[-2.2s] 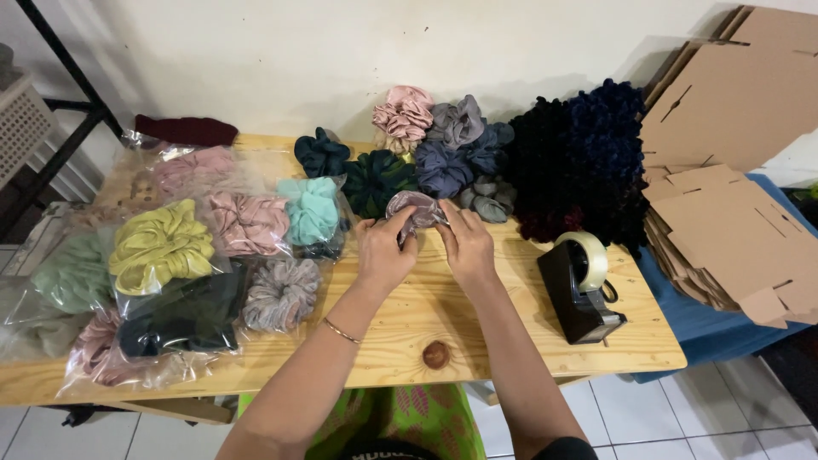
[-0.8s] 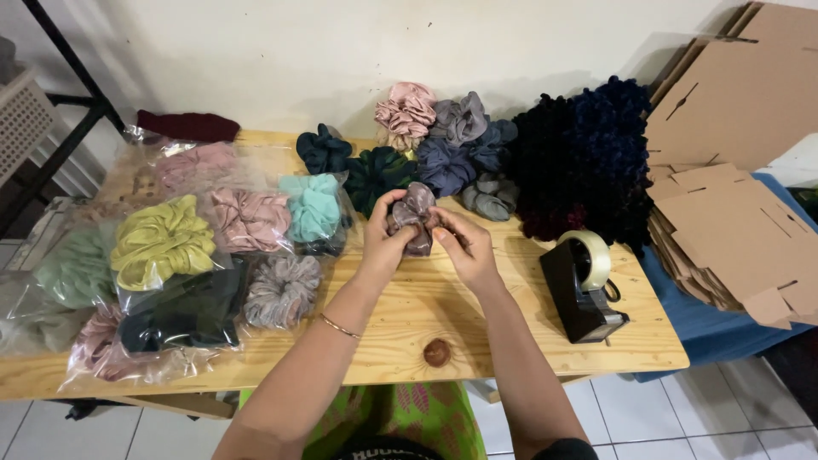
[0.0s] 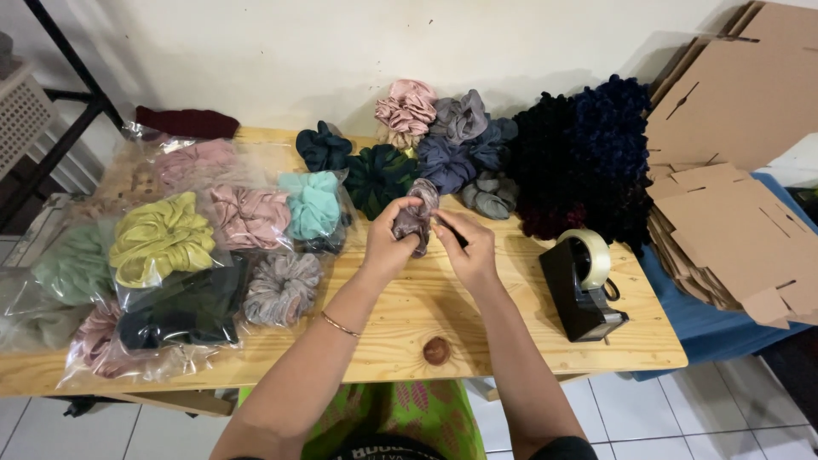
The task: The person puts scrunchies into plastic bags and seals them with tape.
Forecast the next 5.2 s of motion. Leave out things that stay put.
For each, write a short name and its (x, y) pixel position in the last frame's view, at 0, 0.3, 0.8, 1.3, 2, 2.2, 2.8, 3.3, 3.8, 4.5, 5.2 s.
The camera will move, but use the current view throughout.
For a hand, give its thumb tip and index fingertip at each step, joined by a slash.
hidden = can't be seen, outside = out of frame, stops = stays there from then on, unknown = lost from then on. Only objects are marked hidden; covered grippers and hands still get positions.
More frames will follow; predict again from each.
mauve satin scrunchie: (417, 215) (420, 226) (421, 223) (427, 221) (418, 227) (421, 229) (421, 232) (423, 247) (423, 226) stops
black thread snips: (451, 231) (447, 226) (453, 225) (459, 231) (446, 241) (457, 232) (473, 226) (463, 241) stops
left hand: (415, 237)/(423, 202) (419, 240)/(426, 207) (420, 239)/(421, 195) (426, 243)/(421, 188) (424, 234)/(416, 193) (425, 235)/(420, 192) (419, 238)/(422, 199) (416, 216)/(433, 211) (422, 238)/(429, 203) (421, 231)/(415, 195) (427, 239)/(423, 202)
right hand: (437, 225)/(432, 211) (433, 223)/(439, 204) (440, 222)/(447, 201) (444, 226)/(442, 206) (429, 239)/(426, 223) (439, 229)/(437, 214) (461, 223)/(455, 211) (442, 237)/(434, 224) (437, 238)/(435, 222) (438, 242)/(434, 227) (437, 236)/(436, 218)

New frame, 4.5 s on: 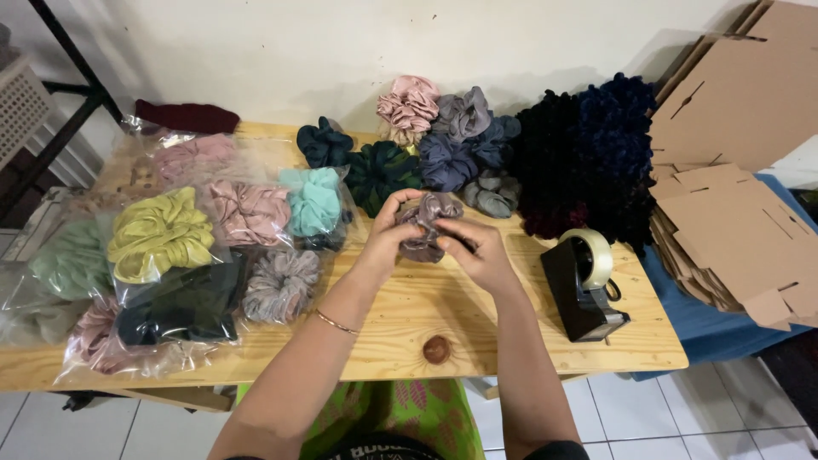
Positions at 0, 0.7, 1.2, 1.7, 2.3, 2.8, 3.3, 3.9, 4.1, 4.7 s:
black thread snips: (458, 239) (460, 235) (474, 226) (470, 234) (481, 226) (482, 230) (472, 234) (464, 238) (467, 236) (471, 236)
left hand: (423, 227)/(417, 191) (428, 236)/(425, 198) (424, 241)/(428, 198) (415, 237)/(428, 229) (416, 232)/(414, 218) (435, 229)/(419, 198) (429, 233)/(432, 209) (432, 232)/(433, 214) (426, 230)/(422, 190) (423, 228)/(418, 187)
right hand: (439, 238)/(436, 223) (438, 232)/(437, 214) (460, 220)/(452, 206) (450, 232)/(449, 214) (464, 222)/(459, 207) (461, 222)/(458, 206) (452, 229)/(448, 215) (443, 231)/(438, 220) stops

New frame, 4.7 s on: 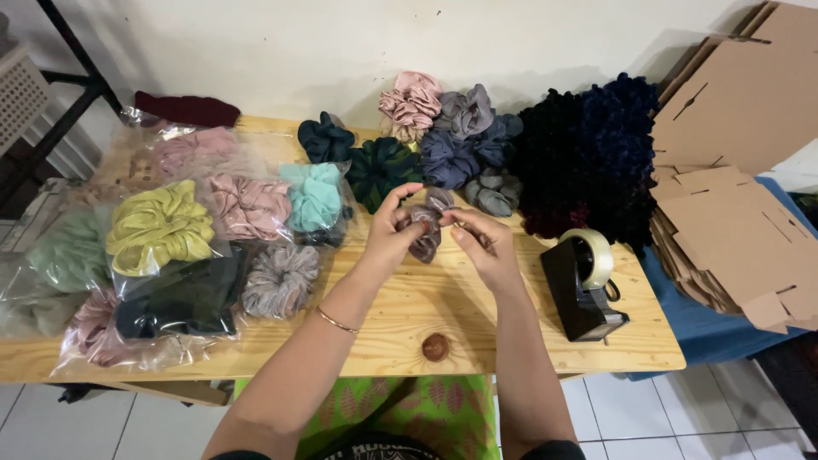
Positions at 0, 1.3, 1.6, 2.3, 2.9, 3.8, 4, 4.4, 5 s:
mauve satin scrunchie: (427, 222) (426, 209) (423, 208) (416, 204) (417, 203) (425, 212) (427, 213) (430, 212) (433, 208)
black thread snips: (474, 234) hidden hidden (426, 228) (446, 226) (459, 232) (457, 234) (454, 228) (462, 218)
left hand: (425, 226)/(421, 184) (423, 225)/(423, 200) (422, 223)/(422, 199) (417, 211)/(419, 203) (423, 222)/(427, 215) (426, 225)/(419, 188) (423, 231)/(421, 202) (432, 232)/(426, 222) (428, 226)/(425, 219)

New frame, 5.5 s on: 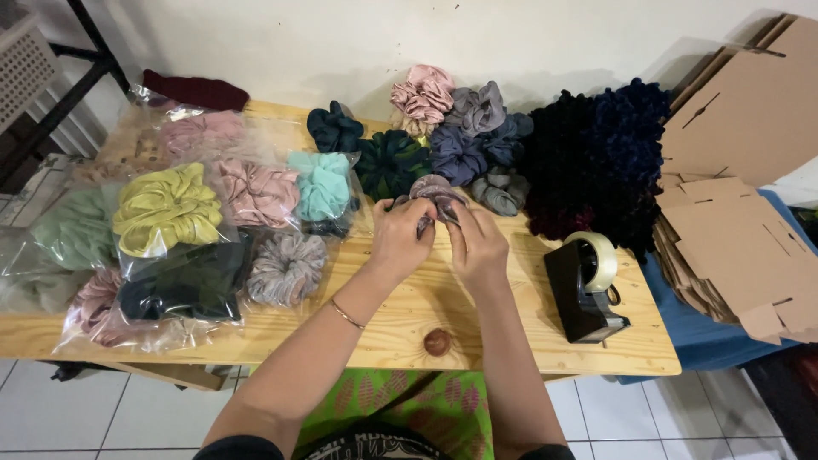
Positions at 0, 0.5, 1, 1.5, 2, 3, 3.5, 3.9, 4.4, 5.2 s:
mauve satin scrunchie: (433, 202) (443, 223) (437, 217) (430, 213) (441, 221) (455, 263) (449, 264) (450, 263) (407, 195) (427, 204)
black thread snips: (460, 217) (473, 224) (485, 230) (482, 225) (480, 250) hidden hidden hidden hidden (482, 249)
clear plastic bag: hidden hidden hidden hidden hidden hidden (184, 98) (195, 71) (235, 74) (364, 189)
left hand: (432, 227)/(432, 221) (442, 222)/(433, 204) (429, 222)/(432, 197) (406, 198)/(409, 186) (446, 212)/(438, 203) (142, 79)/(155, 75) (160, 85)/(155, 95) (156, 14)/(180, 28) outside/(227, 7) (358, 213)/(366, 199)
right hand: (455, 222)/(455, 205) (466, 216)/(446, 210) (473, 217)/(471, 208) (469, 220)/(470, 207) (491, 216)/(489, 210) (460, 251)/(462, 219) (454, 253)/(453, 223) (457, 251)/(453, 222) (403, 177)/(397, 164) (410, 190)/(398, 173)

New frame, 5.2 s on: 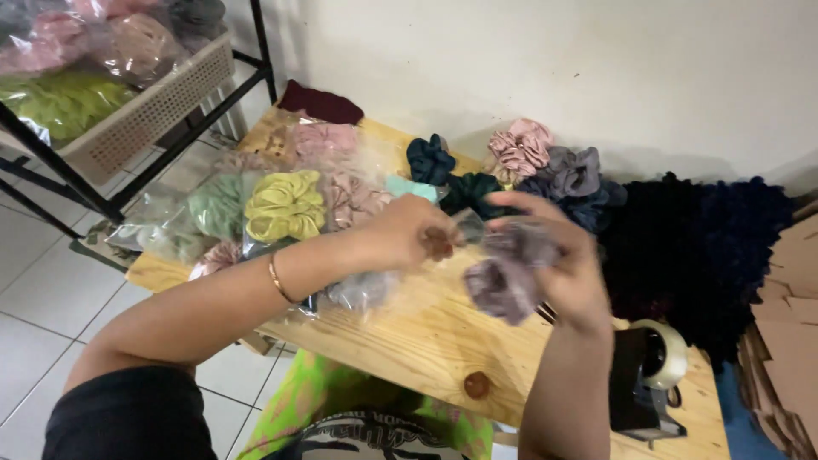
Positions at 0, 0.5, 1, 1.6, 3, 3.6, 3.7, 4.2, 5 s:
mauve satin scrunchie: (507, 270) (519, 324) (484, 345) (472, 385) (487, 389) (497, 350) (476, 348) (481, 330) (458, 325)
clear plastic bag: (450, 234) (452, 253) (443, 276) (415, 356) (439, 323) (483, 317) (468, 321) (461, 297) (451, 304)
left hand: (440, 254)/(449, 242) (445, 267)/(455, 246) (451, 290)/(460, 248) (419, 339)/(414, 347) (483, 363)/(482, 371) (438, 333)/(423, 298) (451, 336)/(441, 291) (448, 314)/(456, 306) (472, 336)/(470, 320)
right hand: (495, 253)/(488, 235) (523, 306)/(518, 274) (498, 326)/(483, 301) (508, 371)/(466, 345) (475, 379)/(472, 373) (480, 337)/(490, 319) (456, 343)/(473, 321) (495, 344)/(519, 318) (451, 359)/(454, 325)

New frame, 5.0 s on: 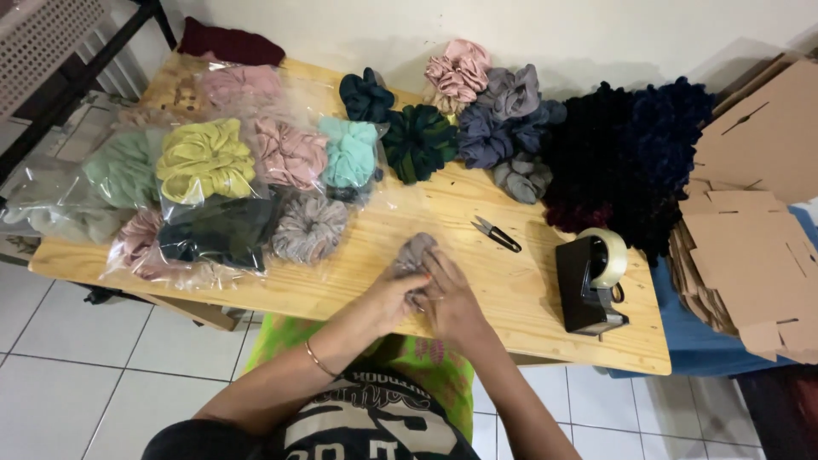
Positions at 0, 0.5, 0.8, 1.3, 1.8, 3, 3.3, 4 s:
mauve satin scrunchie: (417, 262) (419, 255) (401, 239) (413, 284) (419, 319) (428, 288) (424, 295) (406, 336)
clear plastic bag: (408, 243) (408, 241) (394, 233) (417, 275) (430, 318) (428, 277) (427, 277) (406, 330)
left hand: (432, 270)/(429, 256) (434, 300)/(433, 318) (440, 316)/(434, 335) (394, 261)/(388, 225) (438, 338)/(455, 286) (429, 299)/(424, 230) (405, 239)/(438, 245) (404, 311)/(414, 295)
right hand: (414, 294)/(413, 262) (427, 292)/(414, 261) (402, 271)/(396, 237) (422, 327)/(400, 296) (421, 340)/(406, 287) (462, 269)/(452, 264) (467, 274)/(471, 246) (440, 304)/(436, 295)

